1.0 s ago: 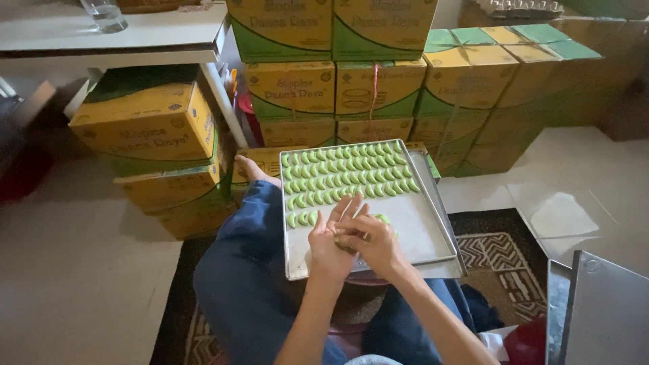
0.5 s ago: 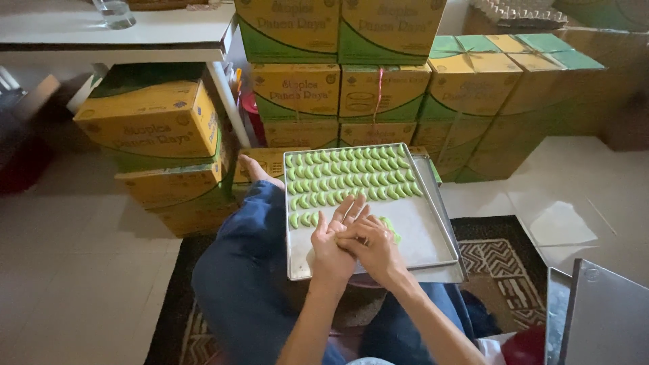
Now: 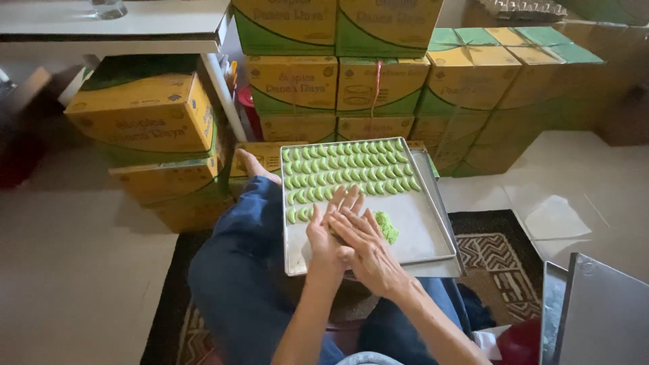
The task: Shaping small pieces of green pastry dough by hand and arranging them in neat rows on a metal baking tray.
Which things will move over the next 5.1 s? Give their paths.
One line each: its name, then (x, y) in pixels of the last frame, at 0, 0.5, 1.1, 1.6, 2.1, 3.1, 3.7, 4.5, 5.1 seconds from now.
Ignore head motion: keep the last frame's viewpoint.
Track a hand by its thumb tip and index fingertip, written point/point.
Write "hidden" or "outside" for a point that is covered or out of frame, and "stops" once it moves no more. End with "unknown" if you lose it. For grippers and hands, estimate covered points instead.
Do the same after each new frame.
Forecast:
small green dough piece: (336, 234) hidden hidden (338, 225) (352, 215) (360, 219) stops
left hand: (315, 202)/(342, 185) (309, 197)/(336, 180) (305, 194)/(334, 178) (313, 196)/(347, 180) (344, 211)/(348, 206) (351, 219)/(350, 214) (352, 216)/(354, 211) (353, 212)/(367, 221) (351, 209)/(365, 228)
right hand: (332, 256)/(327, 216) (343, 265)/(330, 223) (345, 263)/(326, 223) (339, 230)/(334, 215) (349, 221)/(347, 200) (368, 225)/(367, 225) (355, 225)/(350, 213) (355, 222)/(354, 216) (353, 225)/(349, 212)

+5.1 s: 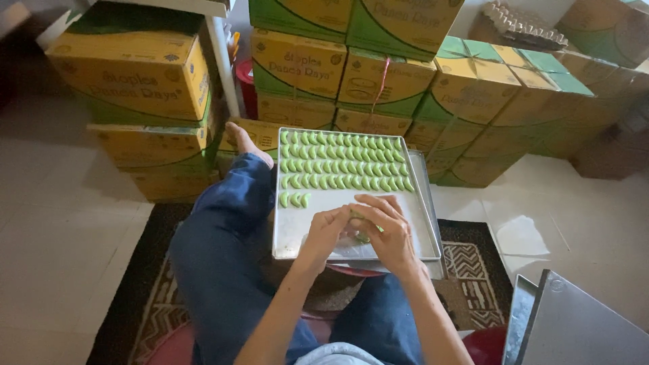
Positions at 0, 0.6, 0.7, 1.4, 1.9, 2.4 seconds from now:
small green dough piece: (356, 214) (354, 210) (354, 211) (329, 222) (331, 220) (333, 219)
left hand: (351, 202)/(363, 223) (346, 202)/(360, 218) (348, 198)/(363, 216) (300, 179)/(342, 170) (303, 187)/(337, 176) (309, 187)/(344, 176)
right hand: (352, 218)/(350, 205) (348, 218)/(349, 199) (352, 214)/(350, 203) (336, 244)/(325, 207) (342, 258)/(321, 224) (350, 222)/(337, 202)

